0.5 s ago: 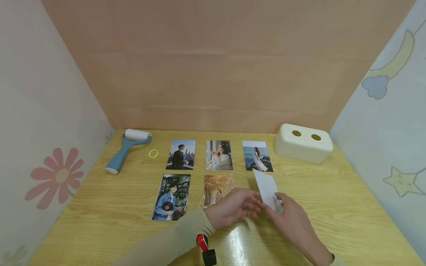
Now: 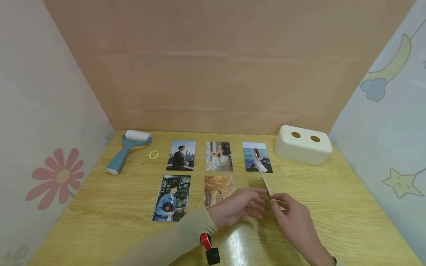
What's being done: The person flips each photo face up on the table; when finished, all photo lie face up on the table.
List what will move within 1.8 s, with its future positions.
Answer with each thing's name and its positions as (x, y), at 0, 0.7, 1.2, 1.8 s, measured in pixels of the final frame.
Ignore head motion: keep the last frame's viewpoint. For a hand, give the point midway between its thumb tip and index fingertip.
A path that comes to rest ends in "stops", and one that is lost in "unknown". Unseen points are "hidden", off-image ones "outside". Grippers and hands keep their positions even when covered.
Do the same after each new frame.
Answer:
left hand: (270, 199) (264, 195) (255, 194) (255, 203)
right hand: (276, 201) (294, 192) (292, 198) (286, 205)

